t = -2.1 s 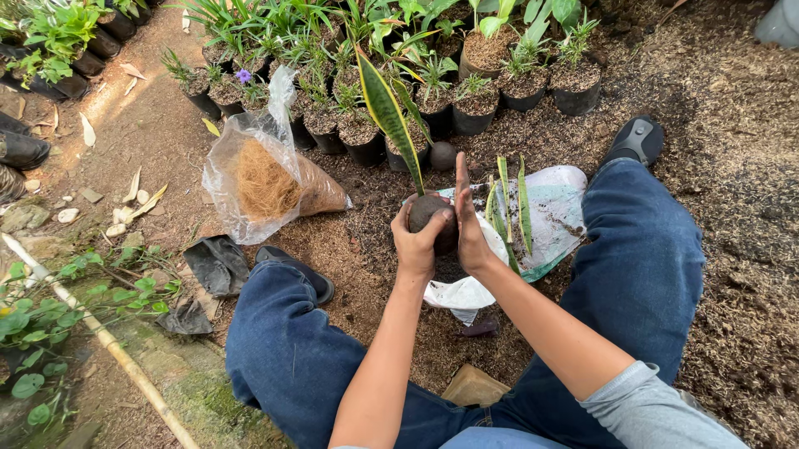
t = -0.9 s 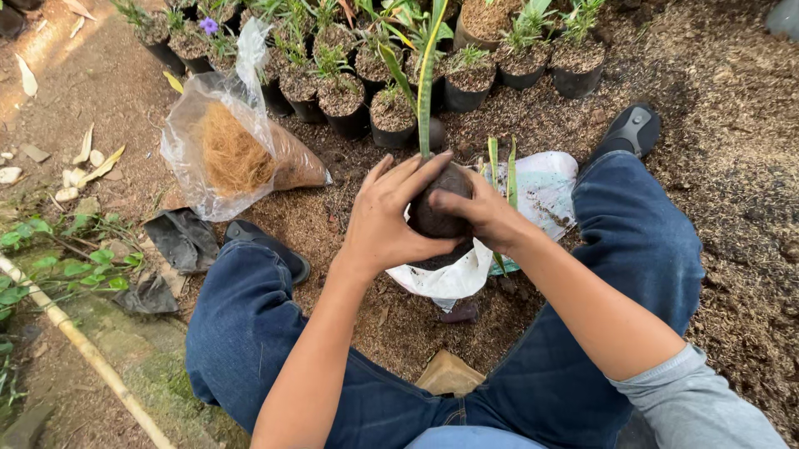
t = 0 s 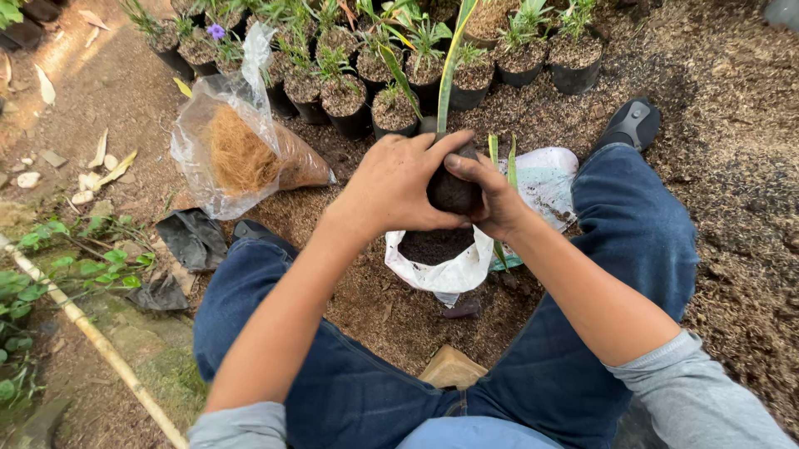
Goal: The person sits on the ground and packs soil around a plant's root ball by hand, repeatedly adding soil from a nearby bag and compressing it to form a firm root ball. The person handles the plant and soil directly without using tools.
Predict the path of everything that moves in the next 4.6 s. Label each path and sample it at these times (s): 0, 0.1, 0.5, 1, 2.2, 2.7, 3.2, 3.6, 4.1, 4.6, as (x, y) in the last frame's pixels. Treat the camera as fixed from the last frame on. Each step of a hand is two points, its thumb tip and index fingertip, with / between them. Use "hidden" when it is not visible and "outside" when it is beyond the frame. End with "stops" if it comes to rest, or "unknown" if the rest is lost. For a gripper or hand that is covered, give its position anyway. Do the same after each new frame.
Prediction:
snake plant with soil root ball: (453, 182) (451, 181) (443, 183) (440, 191) (434, 192) (436, 190) (441, 196) (441, 204) (444, 197) (445, 194)
left hand: (464, 221)/(467, 128) (463, 221)/(464, 128) (458, 229)/(452, 134) (462, 232)/(445, 143) (448, 232)/(437, 151) (444, 222)/(435, 149) (456, 225)/(442, 156) (458, 229)/(447, 164) (463, 225)/(450, 160) (453, 227)/(449, 158)
right hand: (454, 161)/(437, 154) (450, 162)/(436, 154) (438, 169)/(430, 157) (432, 178)/(424, 164) (439, 191)/(425, 172) (433, 196)/(429, 151) (438, 201)/(424, 171) (441, 193)/(423, 170) (441, 182)/(428, 154) (425, 209)/(429, 164)

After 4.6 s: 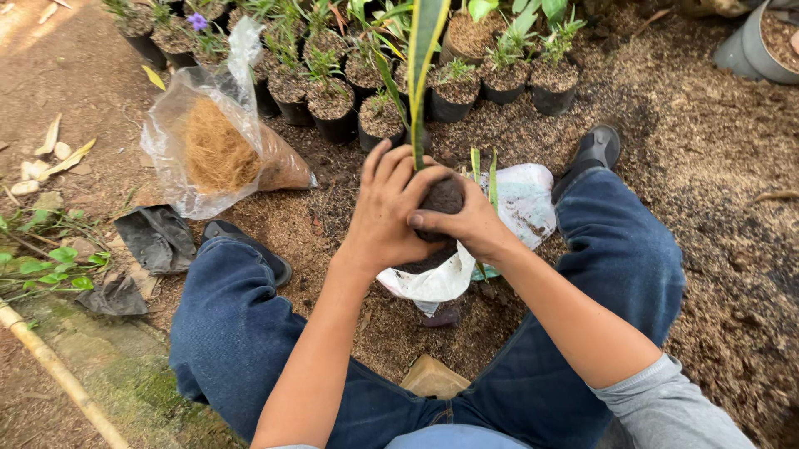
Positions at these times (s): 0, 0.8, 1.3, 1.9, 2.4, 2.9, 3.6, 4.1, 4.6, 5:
snake plant with soil root ball: (438, 203) (446, 204) (428, 203) (435, 186) (433, 204) (433, 199) (440, 195) (445, 198) (440, 200) (436, 205)
left hand: (445, 236)/(448, 168) (454, 238)/(459, 176) (434, 242)/(438, 180) (443, 220)/(445, 159) (445, 239)/(442, 181) (440, 234)/(444, 176) (447, 232)/(452, 173) (455, 232)/(457, 160) (450, 236)/(452, 164) (446, 236)/(445, 171)
right hand: (418, 218)/(421, 174) (424, 225)/(422, 181) (408, 227)/(415, 184) (415, 205)/(424, 165) (415, 225)/(421, 188) (415, 222)/(425, 181) (417, 220)/(422, 175) (434, 211)/(429, 182) (431, 223)/(424, 186) (431, 219)/(419, 185)

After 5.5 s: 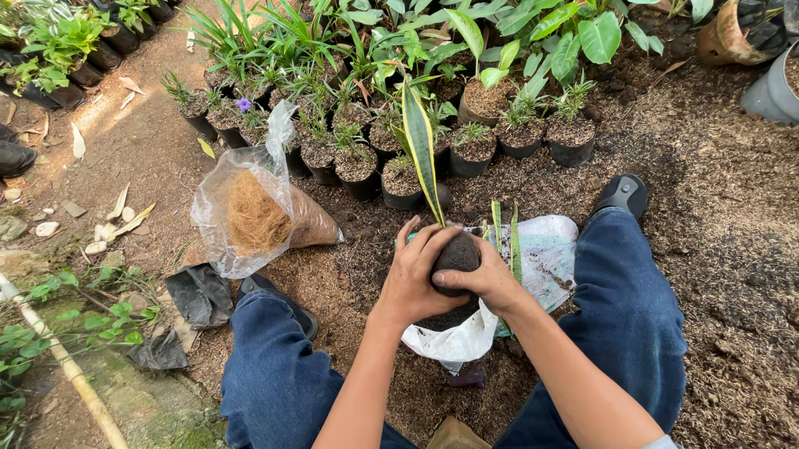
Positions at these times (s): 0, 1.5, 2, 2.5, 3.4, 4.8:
snake plant with soil root ball: (454, 259) (452, 257) (450, 262) (449, 258) (450, 271) (435, 261)
left hand: (465, 297)/(459, 226) (459, 293)/(463, 224) (459, 288)/(458, 231) (458, 292)/(457, 226) (458, 300)/(457, 239) (455, 288)/(442, 233)
right hand: (440, 281)/(438, 244) (438, 271)/(440, 234) (448, 256)/(440, 236) (438, 274)/(437, 236) (442, 283)/(442, 247) (465, 238)/(438, 242)

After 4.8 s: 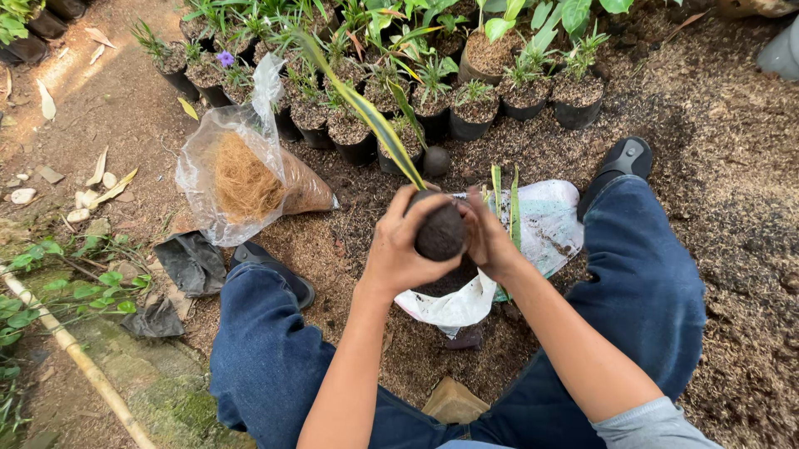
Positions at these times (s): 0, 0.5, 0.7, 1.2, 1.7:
snake plant with soil root ball: (437, 227) (417, 234) (426, 232) stops
left hand: (457, 255)/(445, 198) (442, 257)/(424, 205) (447, 259)/(433, 204) stops
right hand: (467, 204)/(438, 209) (455, 257)/(447, 250) (441, 249)/(435, 237) (427, 247)/(418, 229) (443, 253)/(434, 244)

